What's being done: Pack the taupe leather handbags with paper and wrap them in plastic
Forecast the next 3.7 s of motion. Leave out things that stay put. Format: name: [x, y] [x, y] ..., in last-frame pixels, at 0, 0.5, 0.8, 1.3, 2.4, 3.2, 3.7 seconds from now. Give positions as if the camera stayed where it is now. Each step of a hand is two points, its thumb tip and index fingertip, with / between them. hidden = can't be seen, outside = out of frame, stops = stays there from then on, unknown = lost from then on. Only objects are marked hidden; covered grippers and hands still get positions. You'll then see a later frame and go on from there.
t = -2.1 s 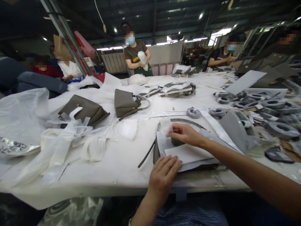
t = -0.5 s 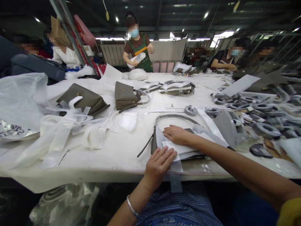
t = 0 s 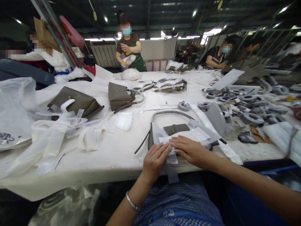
translucent wrapping strip: [172, 164] [172, 166] [173, 174] [171, 164] [169, 168] [175, 175] [175, 157]
right hand: [176, 150]/[169, 144] [178, 172]/[169, 170] [181, 186]/[171, 185] [180, 157]/[172, 154] [180, 169]/[174, 165] [182, 177]/[173, 177] [182, 154]/[173, 154]

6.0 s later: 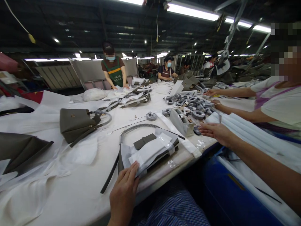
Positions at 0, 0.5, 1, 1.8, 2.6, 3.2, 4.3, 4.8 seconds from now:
left hand: [134, 175]/[138, 163] [134, 175]/[137, 164] [135, 178]/[136, 164] [138, 178]/[136, 164] [138, 177]/[136, 164] [136, 177]/[136, 163] [136, 178]/[137, 164] [123, 167]/[124, 159]

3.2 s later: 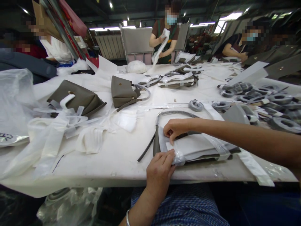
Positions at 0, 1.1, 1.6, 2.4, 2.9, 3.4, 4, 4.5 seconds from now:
taupe handbag with white wrapping: [190, 146] [190, 146] [190, 146] [196, 137] [194, 133] [183, 143] [193, 143] [198, 145]
coiled wrapped strap: [196, 105] [196, 105] [196, 105] [196, 105] [211, 96] [189, 113] [195, 101] [199, 100]
left hand: [171, 164]/[176, 152] [170, 165]/[177, 154] [166, 153]/[166, 144] [181, 139]/[166, 123] [171, 105]/[175, 109] [186, 85]/[195, 102] [220, 76]/[216, 102] [266, 74]/[231, 99]
right hand: [169, 144]/[171, 138] [169, 136]/[166, 130] [207, 137]/[204, 128] [215, 101]/[209, 105] [216, 105]/[213, 101] [218, 122]/[206, 116] [217, 109]/[202, 101] [216, 108]/[209, 102]

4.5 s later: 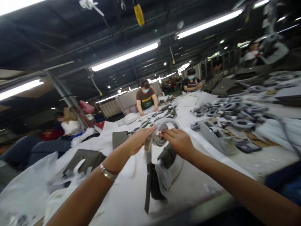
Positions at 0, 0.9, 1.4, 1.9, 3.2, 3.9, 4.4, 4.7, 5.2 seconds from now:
taupe handbag with white wrapping: [165, 164] [166, 160] [164, 145] [164, 138] [163, 153] [162, 153] [162, 151] [162, 152] [163, 154]
coiled wrapped strap: [160, 134] [153, 133] [148, 124] [154, 126] [167, 143] [165, 140] [165, 139] [163, 137] [163, 132]
small white paper band: hidden hidden hidden [205, 116] [171, 128] [168, 125] [165, 127] [163, 129] [163, 133]
left hand: [158, 125]/[162, 133] [148, 130]/[149, 128] [145, 117]/[143, 119] [151, 119]/[150, 122] [166, 125]/[165, 121] [164, 125]/[165, 122] [163, 126]/[163, 121] [163, 125]/[153, 120] [163, 130]/[161, 123]
right hand: [164, 137]/[160, 135] [238, 136]/[234, 134] [211, 117]/[212, 116] [208, 113]/[208, 114] [172, 133]/[171, 133] [167, 129]/[164, 134] [165, 127]/[166, 136] [166, 128]/[165, 136] [166, 133]/[164, 133]

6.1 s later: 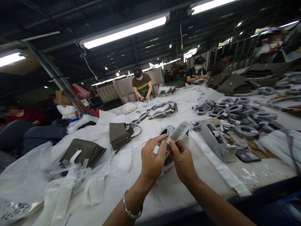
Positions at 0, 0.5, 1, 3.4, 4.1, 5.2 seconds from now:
taupe handbag with white wrapping: [167, 163] [168, 162] [166, 162] [167, 154] [167, 159] [169, 157]
coiled wrapped strap: [167, 134] [167, 135] [168, 138] [161, 133] [170, 133] [165, 137]
small white paper band: [165, 143] [167, 141] [166, 140] [162, 139] [170, 140] [169, 146]
left hand: [163, 142]/[167, 136] [165, 143]/[167, 136] [165, 140]/[165, 137] [163, 140]/[157, 136] [168, 143]/[166, 138] [167, 146]/[163, 141]
right hand: [171, 142]/[168, 143] [170, 142]/[168, 140] [168, 141]/[167, 140] [232, 147]/[232, 149] [178, 146]/[178, 149] [176, 146]/[174, 146]

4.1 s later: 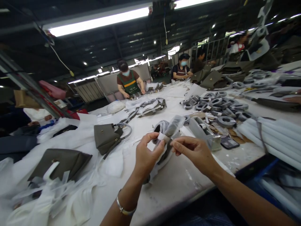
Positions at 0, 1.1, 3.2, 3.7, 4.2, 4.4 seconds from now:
taupe handbag with white wrapping: [161, 158] [164, 156] [156, 150] [149, 152] stops
coiled wrapped strap: [161, 130] [157, 134] [147, 137] [145, 141] hidden hidden
small white paper band: [163, 138] [163, 144] hidden hidden hidden hidden
left hand: [162, 142]/[159, 137] [161, 146]/[156, 141] [137, 147]/[134, 141] unknown
right hand: [173, 145]/[172, 147] [170, 145]/[167, 145] [226, 133]/[223, 131] [224, 131]/[227, 133] [228, 111]/[225, 114] [218, 111]/[217, 116]

